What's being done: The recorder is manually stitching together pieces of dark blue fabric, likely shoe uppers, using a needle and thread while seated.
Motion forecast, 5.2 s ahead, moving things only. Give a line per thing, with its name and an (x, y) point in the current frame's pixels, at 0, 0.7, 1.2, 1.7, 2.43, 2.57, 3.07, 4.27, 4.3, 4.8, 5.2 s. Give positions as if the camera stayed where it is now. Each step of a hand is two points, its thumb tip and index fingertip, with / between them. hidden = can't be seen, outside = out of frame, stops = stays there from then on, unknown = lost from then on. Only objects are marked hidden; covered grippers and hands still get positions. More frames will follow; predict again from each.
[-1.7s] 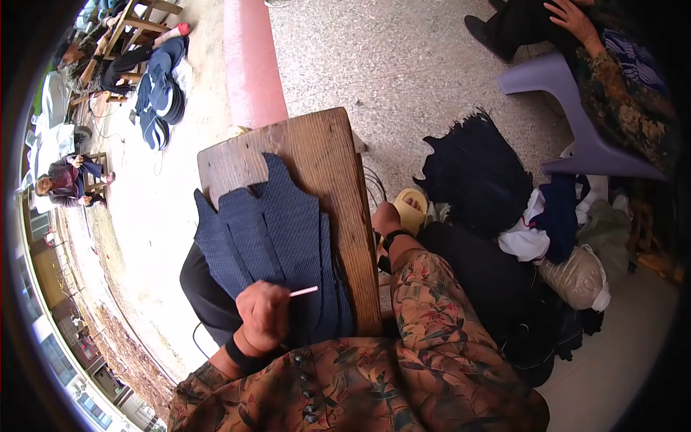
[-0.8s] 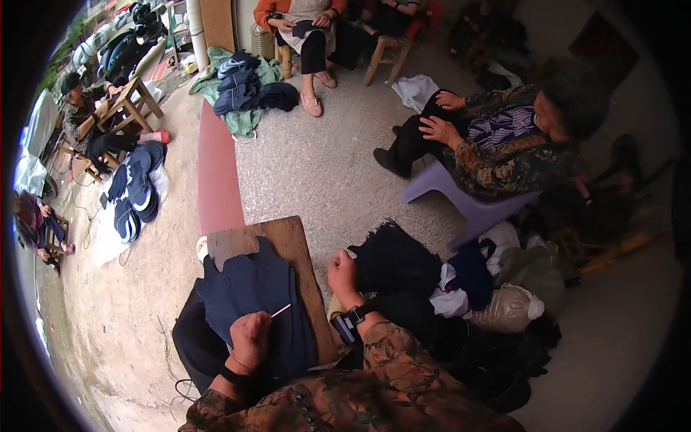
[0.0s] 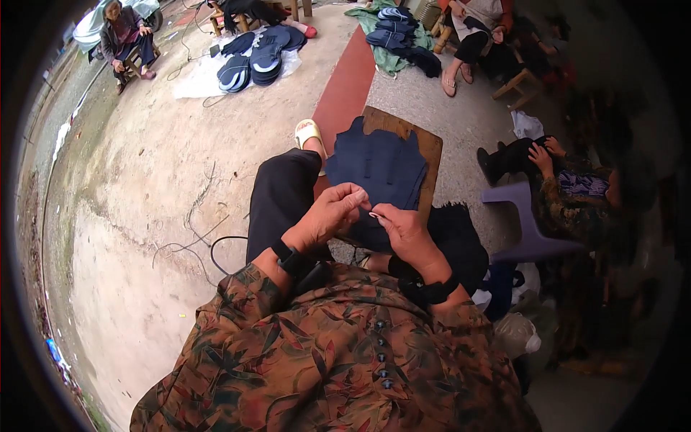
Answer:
pink lacing needle: (370, 213) (357, 182) (348, 163) (370, 189) (357, 167) (359, 167) (365, 171) (353, 159) (351, 158) (380, 175) (402, 189)
black cord: hidden hidden hidden hidden hidden hidden hidden (418, 212) (418, 211) (425, 207) (383, 178)
dark blue fabric shoe upper: (378, 173) (378, 173) (378, 178) (381, 186) (384, 190) (383, 190) (385, 190) (369, 186) (369, 184) (371, 192) (377, 195)
left hand: (362, 191)/(366, 203) (382, 226)/(388, 220) (333, 165)/(333, 173) (354, 192)/(354, 188) (346, 166)/(344, 164) (347, 164)/(347, 163) (356, 169)/(355, 171) (359, 177)/(360, 167) (359, 178)/(359, 166) (358, 180)/(359, 171) (372, 188)/(367, 178)
right hand: (376, 219)/(372, 210) (377, 225)/(383, 226) (368, 192)/(378, 171) (372, 256)/(382, 216) (365, 202)/(381, 178) (361, 212)/(373, 183) (361, 220)/(371, 187) (361, 169)/(362, 168) (358, 169)/(359, 167) (374, 186)/(371, 187) (414, 199)/(413, 198)

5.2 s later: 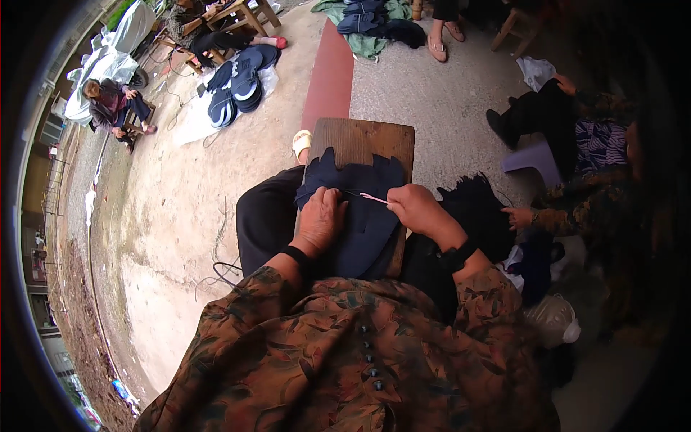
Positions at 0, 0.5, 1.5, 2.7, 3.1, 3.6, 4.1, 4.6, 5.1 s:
pink lacing needle: (375, 199) (349, 183) (538, 255) (368, 198) (364, 200) (157, 122) (351, 189) (376, 198) (379, 199)
black cord: (350, 192) hidden hidden hidden hidden (248, 167) hidden hidden hidden
left hand: (345, 204)/(337, 195) (350, 202)/(343, 191) (351, 205)/(346, 192) (369, 214)/(375, 208) (371, 212)/(382, 214) (165, 136)/(171, 125) (334, 189)/(338, 187) (357, 204)/(364, 199) (354, 201)/(359, 198)
right hand: (389, 207)/(390, 205) (361, 164)/(358, 174) (531, 254)/(530, 251) (370, 211)/(377, 220) (366, 215)/(384, 201) (354, 248)/(358, 228) (345, 256)/(346, 214) (343, 259)/(344, 218) (342, 259)/(340, 218)

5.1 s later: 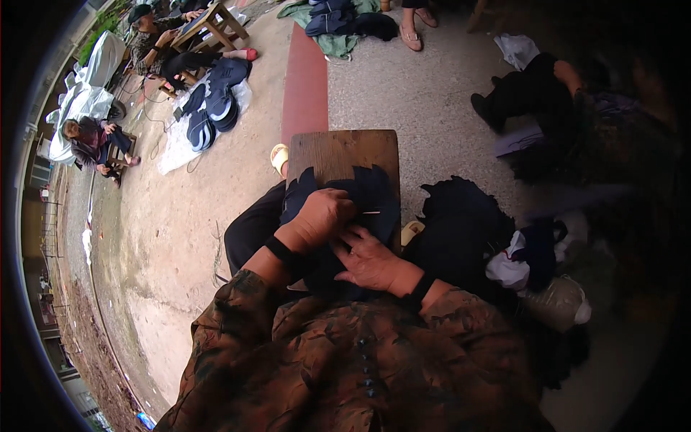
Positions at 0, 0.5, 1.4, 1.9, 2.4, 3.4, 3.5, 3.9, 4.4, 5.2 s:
pink lacing needle: (368, 213) (349, 210) (359, 214) (364, 209) (401, 217) (522, 177) (533, 183) (584, 198) (361, 192) (356, 195)
black cord: hidden hidden hidden hidden (378, 214) (448, 192) (456, 191) (460, 189) (443, 190) (402, 192)
left hand: (342, 218)/(347, 214) (348, 238)/(351, 226) (348, 237)/(357, 226) (355, 240)/(356, 221) (359, 239)/(360, 224) (360, 231)/(357, 217) (360, 230)/(357, 216) (361, 231)/(359, 214) (345, 238)/(341, 216) (339, 242)/(337, 221)
right hand: (338, 279)/(330, 238) (367, 231)/(365, 213) (376, 223)/(377, 223) (375, 211)/(378, 211) (409, 219)/(418, 221) (526, 177)/(520, 186) (536, 180)/(529, 189) (585, 193)/(579, 199) (370, 203)/(370, 195) (361, 208)/(366, 204)

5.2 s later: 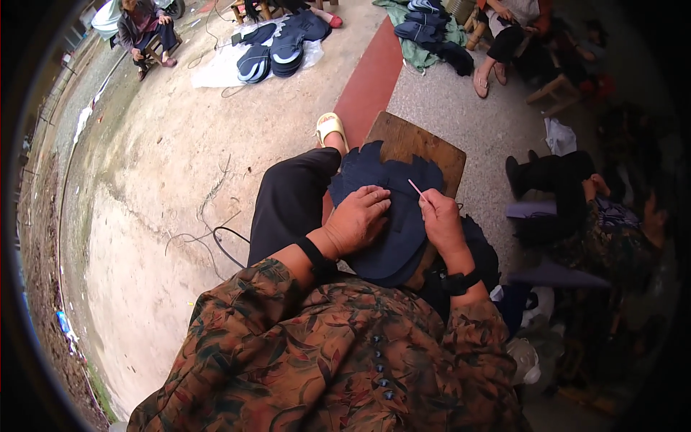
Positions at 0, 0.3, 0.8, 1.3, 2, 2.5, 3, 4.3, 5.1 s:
pink lacing needle: (417, 190) (399, 189) (393, 195) (394, 200) (393, 196) (392, 198) (321, 174) (199, 142) (378, 195)
black cord: (458, 205) (460, 209) (460, 209) (461, 209) (455, 193) (458, 194) (454, 184) (287, 176) (311, 186)
left hand: (382, 225)/(391, 204) (370, 196)/(375, 179) (368, 186)/(370, 180) (368, 200)/(371, 185) (374, 195)/(374, 190) (372, 201)/(372, 192) (309, 168)/(308, 171) (197, 141)/(203, 142) (365, 196)/(367, 193)
right hand: (417, 203)/(422, 202) (401, 201)/(405, 207) (399, 204)/(405, 207) (401, 206)/(406, 208) (377, 235)/(379, 214) (376, 235)/(383, 208) (379, 235)/(386, 206) (389, 214)/(428, 182) (393, 225)/(411, 202)

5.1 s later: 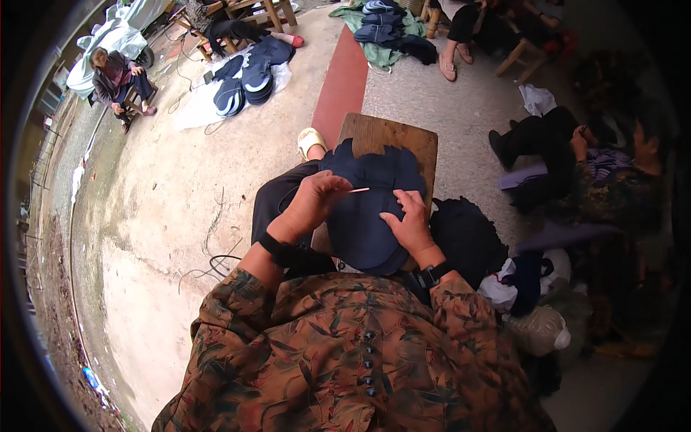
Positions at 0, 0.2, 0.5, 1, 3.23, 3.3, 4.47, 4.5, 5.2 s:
pink lacing needle: (357, 190) (372, 195) (371, 195) (373, 196) (426, 213) (424, 203) (426, 189) (410, 196) (380, 210)
black cord: (294, 194) (298, 192) (300, 191) (299, 193) (398, 208) (349, 187) (394, 201) (382, 200) hidden
left hand: (345, 194)/(347, 190) (359, 195)/(362, 195) (357, 196)/(359, 196) (360, 197)/(362, 197) (376, 232)/(381, 213) (375, 230)/(378, 212) (352, 218)/(357, 205) stops
right hand: (381, 217)/(394, 191) (380, 219)/(393, 191) (378, 223)/(391, 193) (379, 225)/(390, 194) (430, 211)/(435, 214) (432, 210)/(437, 214) (448, 198)/(450, 202) (423, 205)/(427, 208) (389, 212)/(396, 213)

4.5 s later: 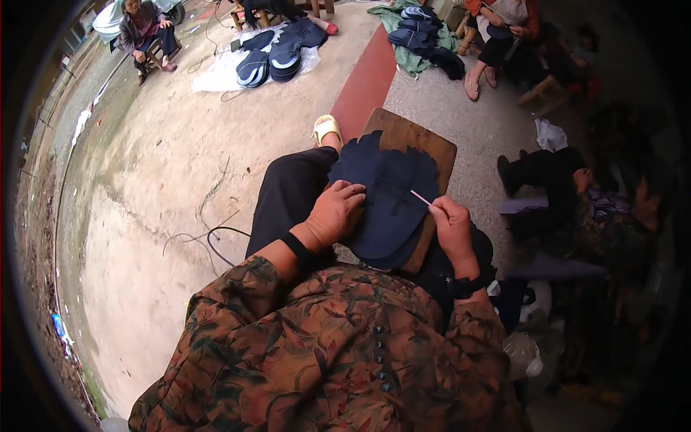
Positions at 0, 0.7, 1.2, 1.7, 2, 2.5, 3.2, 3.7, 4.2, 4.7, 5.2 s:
pink lacing needle: (422, 199) (390, 207) (388, 206) (387, 205) (386, 203) (378, 200) (358, 195) (343, 186) (359, 165) (283, 129) (285, 126)
black cord: (395, 198) hidden hidden hidden hidden (449, 200) (377, 202) (366, 196) (374, 192) (319, 175) (331, 184)
left hand: (359, 209)/(366, 196) (360, 208)/(367, 197) (360, 208)/(368, 200) (361, 205)/(367, 199) (361, 204)/(366, 198) (361, 203)/(368, 194) (338, 191)/(345, 189) (330, 186)/(330, 185) (356, 153)/(359, 161) (282, 130)/(284, 137) (282, 137)/(285, 132)
right hand: (433, 210)/(436, 213) (399, 211)/(406, 213) (397, 207)/(402, 212) (397, 210)/(400, 213) (396, 205)/(398, 208) (384, 208)/(386, 203) (372, 230)/(379, 208) (373, 229)/(379, 207) (372, 230)/(379, 208) (377, 231)/(388, 210) (388, 226)/(405, 202)

